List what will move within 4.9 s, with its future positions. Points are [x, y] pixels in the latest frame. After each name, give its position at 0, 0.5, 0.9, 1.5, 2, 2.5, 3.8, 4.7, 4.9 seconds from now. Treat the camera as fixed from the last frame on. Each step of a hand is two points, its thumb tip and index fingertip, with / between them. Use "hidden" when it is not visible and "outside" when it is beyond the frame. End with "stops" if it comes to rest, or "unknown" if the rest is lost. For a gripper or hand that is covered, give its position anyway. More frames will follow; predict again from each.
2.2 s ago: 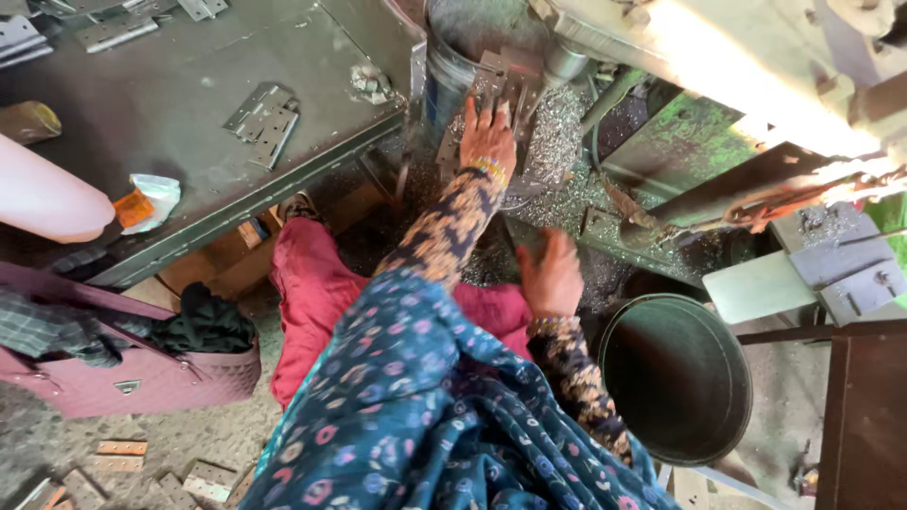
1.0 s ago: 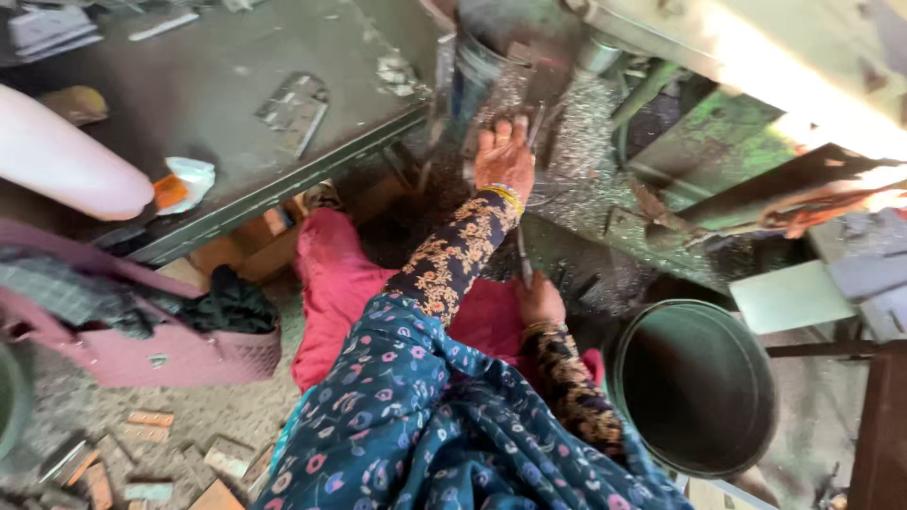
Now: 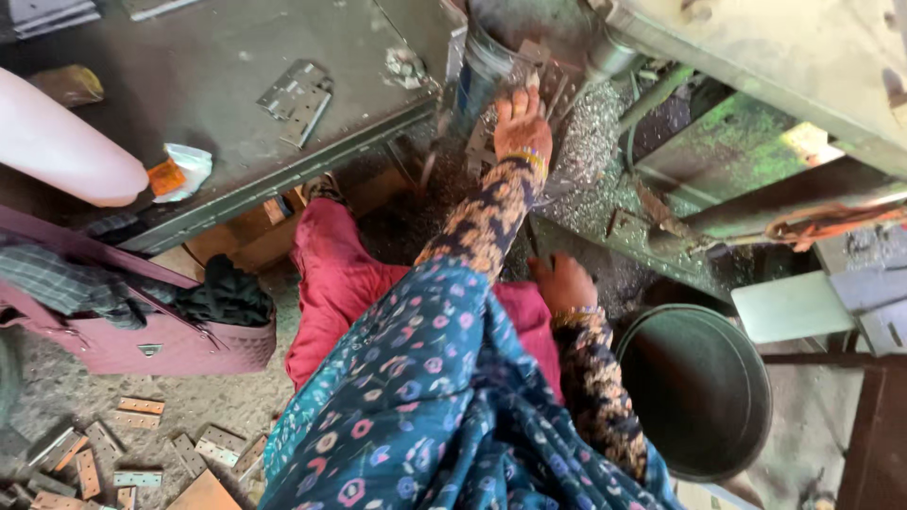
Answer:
bent metal lever handle: [534, 244] [538, 247] [540, 245] [548, 236] [540, 243] [533, 243] [531, 254] [538, 242] [527, 268]
steel hinge: [541, 93] [553, 90] [559, 84] [557, 85] [557, 85] [557, 85] hidden hidden hidden
steel hinge: [306, 118] [306, 118] [306, 118] [306, 118] [317, 88] [515, 102] [544, 100] [554, 78] [550, 78]
left hand: [543, 124]/[535, 115] [548, 116]/[541, 96] [553, 111]/[549, 87] [394, 92]/[382, 82] [325, 86]/[319, 78] [509, 125]/[507, 109] [536, 138]/[530, 131] [541, 125]/[539, 110] [538, 124]/[539, 104]
right hand: [524, 270]/[542, 270] [525, 268]/[546, 269] [527, 269]/[546, 271] [561, 245]/[577, 236] [534, 257]/[559, 242] [522, 263]/[548, 246] [520, 274]/[542, 278] stops

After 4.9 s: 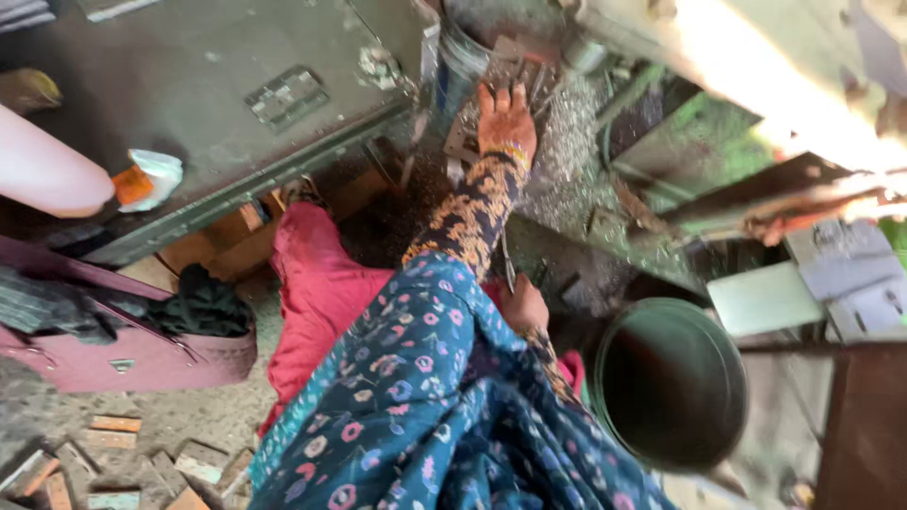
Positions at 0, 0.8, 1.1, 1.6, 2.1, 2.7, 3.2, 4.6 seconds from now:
bent metal lever handle: [509, 266] [535, 224] [515, 235] [515, 240] [509, 260] [512, 259] [519, 254] [516, 240]
steel hinge: [524, 78] [519, 119] [505, 125] [511, 118] [517, 100] [518, 91] [524, 85] [530, 84]
steel hinge: [286, 98] [286, 98] [286, 98] [286, 98] [286, 98] [286, 98] [286, 98] [269, 108]
left hand: [514, 124]/[514, 103] [518, 142]/[511, 134] [516, 147]/[509, 129] [513, 146]/[507, 136] [518, 133]/[513, 128] [524, 114]/[518, 100] [530, 111]/[524, 97] [282, 112]/[268, 98]
right hand: [506, 275]/[524, 279] [525, 238]/[544, 229] [505, 254]/[528, 246] [503, 270]/[522, 274] [508, 266]/[524, 267] [507, 271]/[523, 276] [511, 269]/[530, 274] [527, 246]/[542, 240]

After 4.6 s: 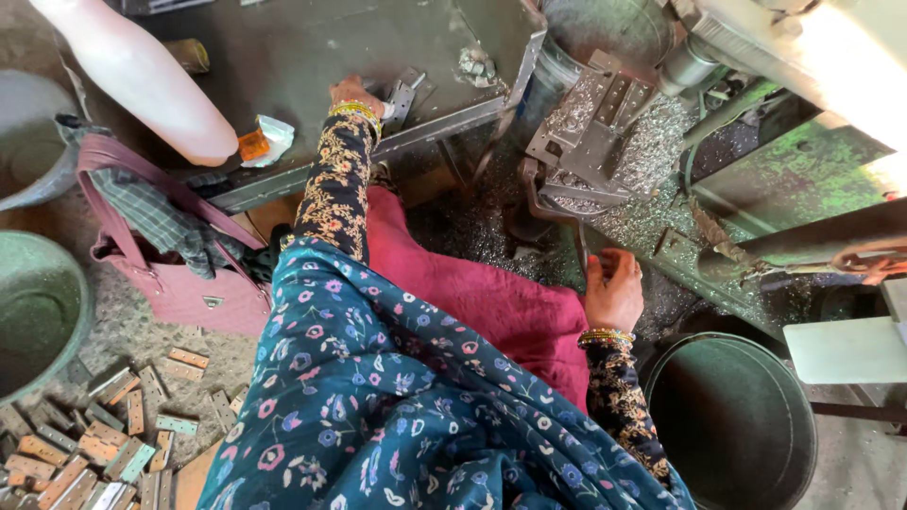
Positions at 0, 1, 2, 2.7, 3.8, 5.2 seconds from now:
bent metal lever handle: [582, 251] [581, 247] [575, 251] [572, 270] [597, 253] [566, 276]
steel hinge: [371, 96] [576, 131] [606, 100] [612, 98] [605, 131] [612, 102]
left hand: [381, 101]/[371, 88] [588, 172]/[584, 157] [594, 140]/[593, 118] [608, 123]/[608, 102] [607, 155]/[602, 143] [604, 136]/[598, 128]
right hand: [593, 258]/[609, 255] [572, 261]/[595, 257] [562, 280]/[578, 288] [562, 277]/[581, 285] [588, 254]/[606, 250] [562, 279]/[580, 279]

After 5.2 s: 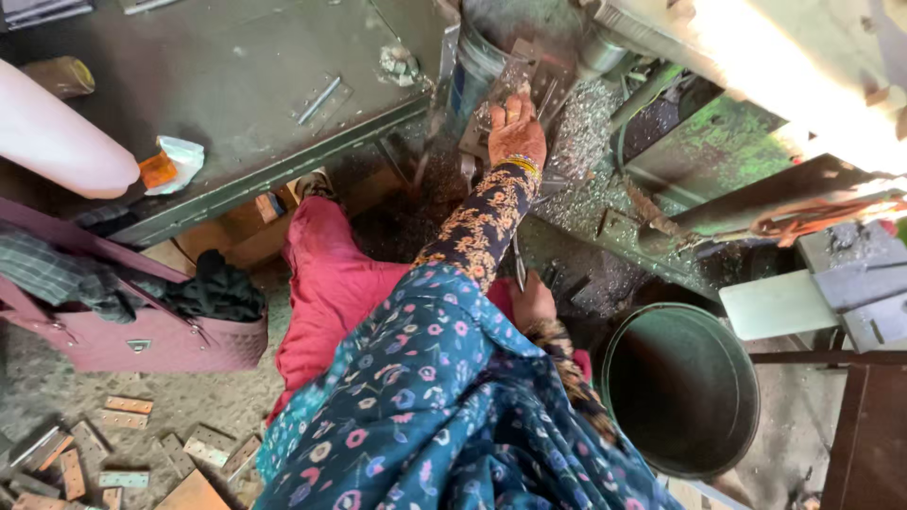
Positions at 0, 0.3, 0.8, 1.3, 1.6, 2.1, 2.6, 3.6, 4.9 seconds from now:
bent metal lever handle: [519, 266] [529, 243] [524, 246] [525, 239] [521, 240] [521, 255] [521, 266] stops
steel hinge: [320, 101] [320, 101] [320, 101] [344, 98] [506, 115] [526, 117] [539, 106] [541, 82] [523, 114]
left hand: [536, 125]/[529, 117] [535, 122]/[528, 109] [404, 96]/[398, 89] [357, 101]/[351, 75] [504, 135]/[494, 123] [529, 155]/[523, 148] [534, 133]/[527, 118] [529, 132]/[528, 117] [525, 148]/[521, 144]
right hand: [514, 269]/[533, 267] [519, 266]/[536, 273] [530, 265]/[548, 254] [530, 257]/[547, 249] [524, 257]/[541, 252] [514, 268]/[534, 265] [516, 270]/[535, 273] stops

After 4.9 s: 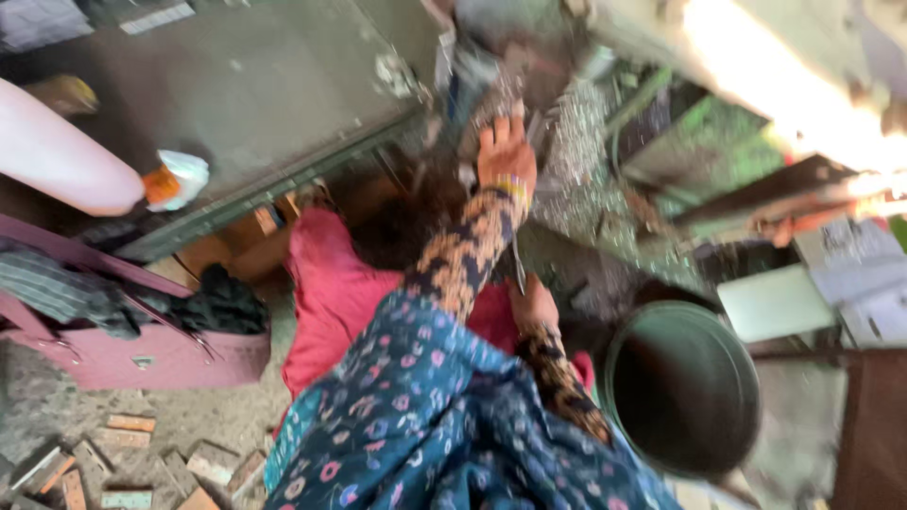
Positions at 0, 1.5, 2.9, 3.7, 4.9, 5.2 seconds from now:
bent metal lever handle: [519, 268] [529, 265] [568, 245] [522, 256] [512, 266] [516, 255]
steel hinge: [519, 120] [514, 95] [541, 99] [541, 99] hidden hidden
bunch of steel hinges: hidden hidden outside [303, 70] [286, 69] [286, 69]
left hand: [521, 153]/[517, 149] [488, 133]/[487, 118] [250, 1]/outside [306, 91]/[305, 70] [525, 155]/[515, 140] [522, 153]/[511, 143]
right hand: [513, 280]/[529, 276] [526, 295]/[543, 291] [601, 236]/[607, 232] [522, 288]/[540, 265] [508, 276]/[529, 275] [511, 274]/[530, 277]

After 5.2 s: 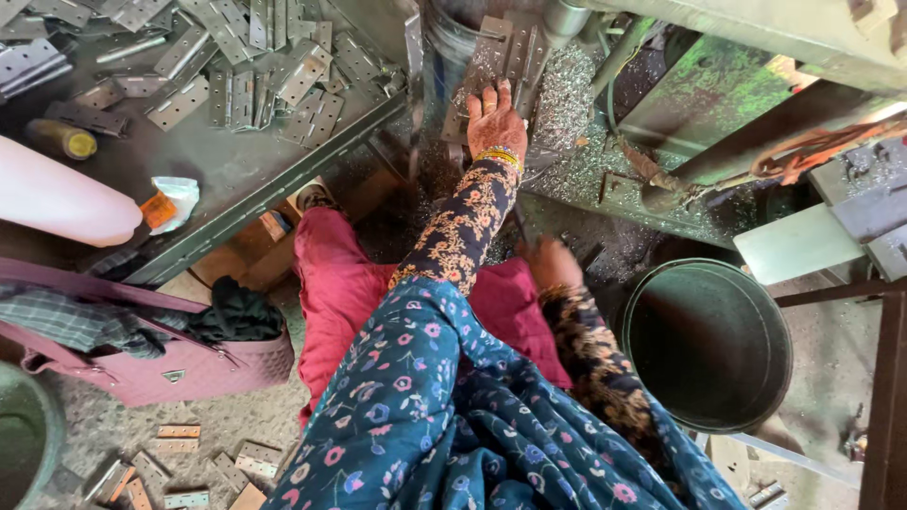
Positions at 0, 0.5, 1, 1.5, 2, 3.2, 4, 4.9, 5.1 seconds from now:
bent metal lever handle: [522, 229] [524, 234] [522, 236] [526, 225] [526, 219] [520, 210] [522, 232] [527, 250] [527, 237]
steel hinge: [510, 85] [510, 81] [506, 76] [512, 75] [518, 64] [492, 108] [513, 79] [528, 59] [507, 57]
left hand: [513, 125]/[502, 117] [507, 122]/[504, 108] [509, 116]/[509, 107] [512, 106]/[507, 99] [515, 102]/[511, 90] [515, 134]/[506, 116] [510, 113]/[506, 108] [519, 93]/[511, 75] [496, 67]/[483, 60]
right hand: [518, 250]/[538, 250] [520, 242]/[541, 248] [517, 245]/[535, 249] [519, 242]/[541, 247] [520, 250]/[537, 254] [520, 220]/[541, 217] [519, 249]/[537, 248] [523, 251]/[540, 256] [519, 260]/[534, 259]

